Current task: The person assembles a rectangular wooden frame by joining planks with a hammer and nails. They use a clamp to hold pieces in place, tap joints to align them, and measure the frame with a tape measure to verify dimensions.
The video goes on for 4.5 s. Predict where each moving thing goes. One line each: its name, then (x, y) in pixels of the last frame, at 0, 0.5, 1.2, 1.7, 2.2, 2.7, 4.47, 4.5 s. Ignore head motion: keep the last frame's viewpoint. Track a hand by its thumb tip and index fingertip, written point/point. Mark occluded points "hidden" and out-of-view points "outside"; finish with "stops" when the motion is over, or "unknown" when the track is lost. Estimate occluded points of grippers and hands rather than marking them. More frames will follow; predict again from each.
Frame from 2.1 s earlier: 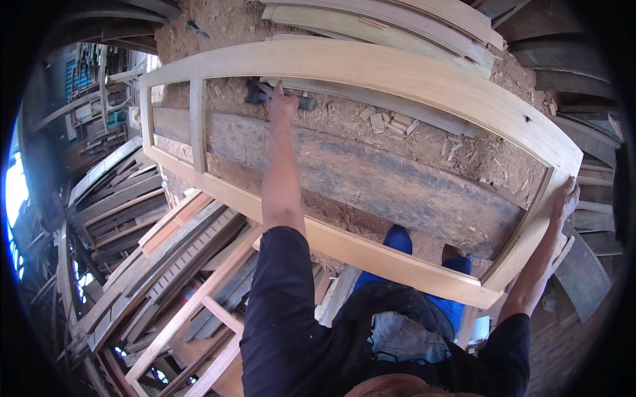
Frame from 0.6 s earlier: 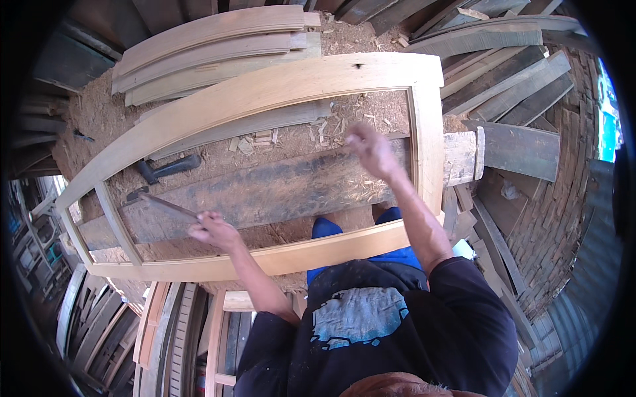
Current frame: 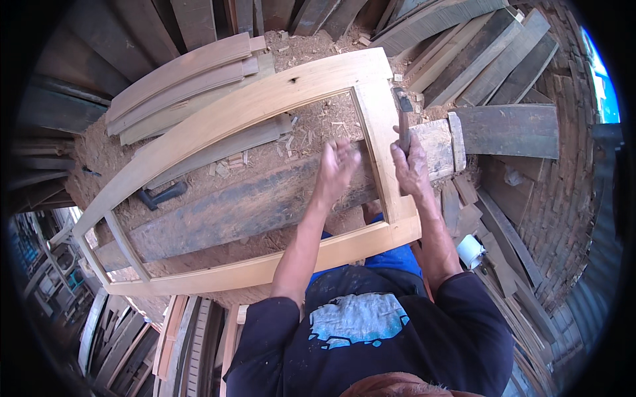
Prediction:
hammer with wooden handle: (403, 121) (399, 102) (393, 109) (440, 167) (414, 227) (426, 212) (299, 191) (299, 190)
light wooden door frame: (253, 189) (249, 183) (251, 187) (255, 186) (251, 182) (252, 180) (194, 227) (194, 227)
left hand: (360, 157)/(347, 146) (364, 91)/(356, 81) (363, 91)/(355, 81) (354, 95)/(348, 92) (384, 196)/(380, 205) (391, 210)/(373, 206) (287, 258)/(272, 241) (286, 258)/(271, 241)
right hand: (394, 145)/(399, 131) (406, 123)/(410, 99) (402, 129)/(403, 107) (440, 181)/(440, 165) (414, 238)/(419, 236) (431, 220)/(423, 219) (320, 204)/(326, 188) (319, 205)/(327, 192)

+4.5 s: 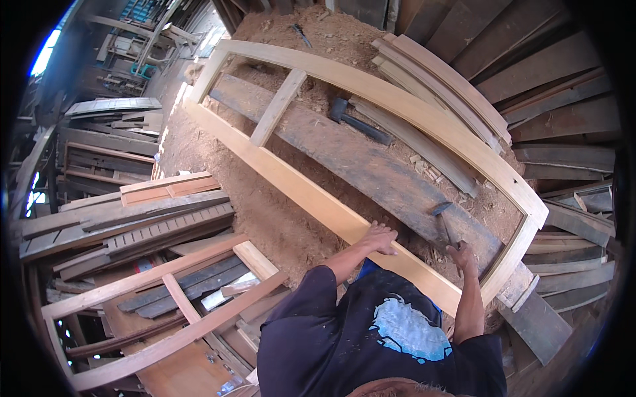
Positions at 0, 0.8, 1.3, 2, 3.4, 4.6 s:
hammer with wooden handle: (446, 227) (403, 191) (329, 108) (311, 75) (325, 149) (300, 140)
light wooden door frame: (360, 164) (360, 164) (360, 164) (310, 125) (306, 134) (317, 132)
left hand: (394, 254)/(393, 234) (340, 151)/(328, 141) (302, 77)/(291, 82) (306, 67)/(307, 71) (300, 75)/(300, 79) (273, 127)/(272, 139)
right hand: (449, 247)/(457, 246) (402, 222)/(413, 214) (327, 129)/(339, 121) (315, 92)/(325, 81) (329, 165)/(344, 164) (296, 153)/(307, 146)

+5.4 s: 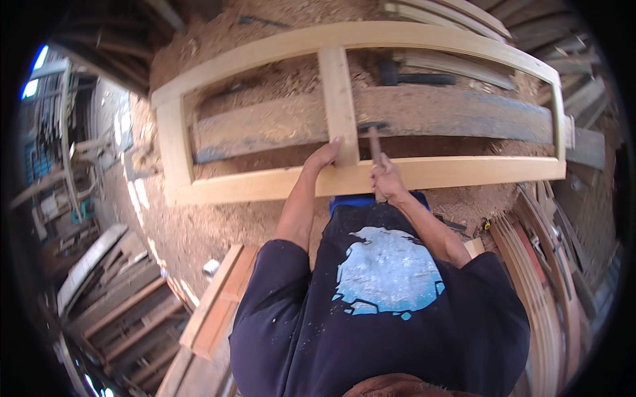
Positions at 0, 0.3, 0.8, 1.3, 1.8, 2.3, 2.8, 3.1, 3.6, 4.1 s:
hammer with wooden handle: (376, 151) (413, 122) (424, 109) stops
light wooden door frame: (373, 109) (383, 101) (375, 99) (380, 100) (382, 96) (398, 74) (420, 70) stops
left hand: (341, 136)/(344, 147) (346, 165)/(334, 144) (346, 168)/(332, 148) (344, 165)/(330, 144) (332, 159)/(329, 145) (327, 150)/(313, 134) (434, 177)/(428, 154) (484, 182)/(491, 162) (523, 170)/(529, 154) (536, 153)/(531, 138)
right hand: (375, 166)/(376, 155) (405, 132)/(405, 128) (409, 135)/(416, 132) (425, 157)/(421, 157) (407, 220)/(410, 222) (432, 229)/(428, 228) (453, 245)/(451, 245) (464, 249)/(461, 249) (477, 249)/(472, 248) (506, 241)/(502, 241)

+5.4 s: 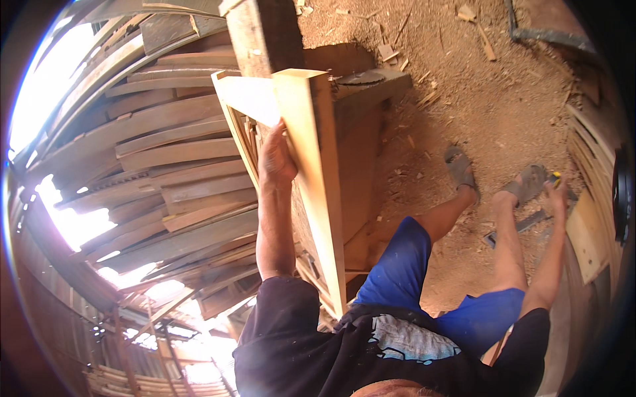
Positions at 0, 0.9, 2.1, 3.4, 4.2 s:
yellow tape measure: (554, 180) (317, 250) (266, 220) (282, 248) (255, 179)
left hand: (280, 124)/(289, 112) (325, 238)/(338, 241) (310, 263)/(311, 261) (313, 269)/(313, 267) (342, 226)/(336, 223)
right hand: (552, 181)/(564, 170) (301, 254)/(305, 205) (285, 213)/(292, 200) (283, 254)/(286, 240) (258, 183)/(256, 176)

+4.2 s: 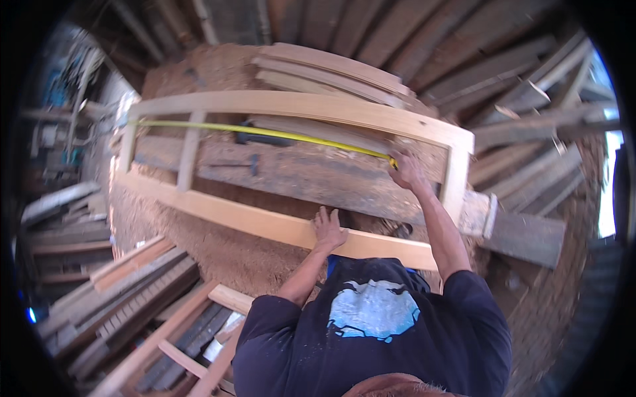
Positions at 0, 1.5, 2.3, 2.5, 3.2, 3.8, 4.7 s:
yellow tape measure: (394, 162) (471, 169) (377, 226) (387, 230) (410, 240) (432, 249) (454, 254)
left hand: (346, 231)/(332, 210) (341, 254)/(329, 226) (352, 247)/(332, 224) (348, 251)/(328, 231) (347, 249)/(328, 228) (341, 252)/(325, 232) (331, 252)/(315, 230)
right hand: (392, 171)/(391, 154) (471, 175)/(470, 161) (377, 232)/(373, 217) (385, 237)/(381, 222) (407, 246)/(403, 235) (430, 257)/(427, 243) (453, 259)/(452, 247)

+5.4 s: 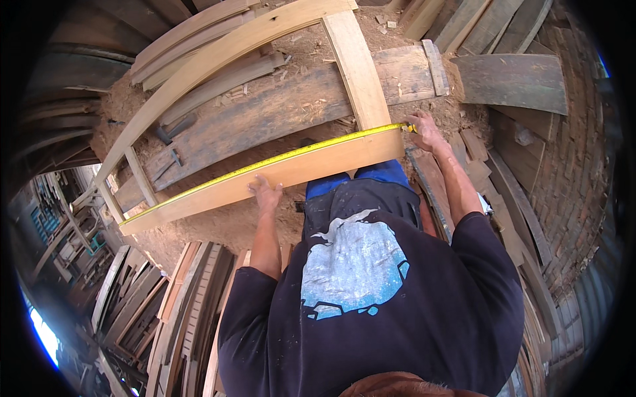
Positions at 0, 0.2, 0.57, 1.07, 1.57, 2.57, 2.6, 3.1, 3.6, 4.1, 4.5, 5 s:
yellow tape measure: (411, 127) (411, 125) (411, 126) (310, 175) (280, 188) (334, 191) (335, 191) (340, 179) (345, 188) (364, 186) (379, 182) (367, 191)
right hand: (413, 134)/(404, 120) (413, 132)/(405, 117) (410, 131)/(404, 119) (308, 187)/(303, 176) (277, 200)/(270, 187) (329, 200)/(327, 186) (331, 199)/(329, 186) (330, 183)/(337, 170) (338, 189)/(347, 178) (359, 186)/(366, 176) (374, 183)/(380, 174) (362, 190)/(371, 180)

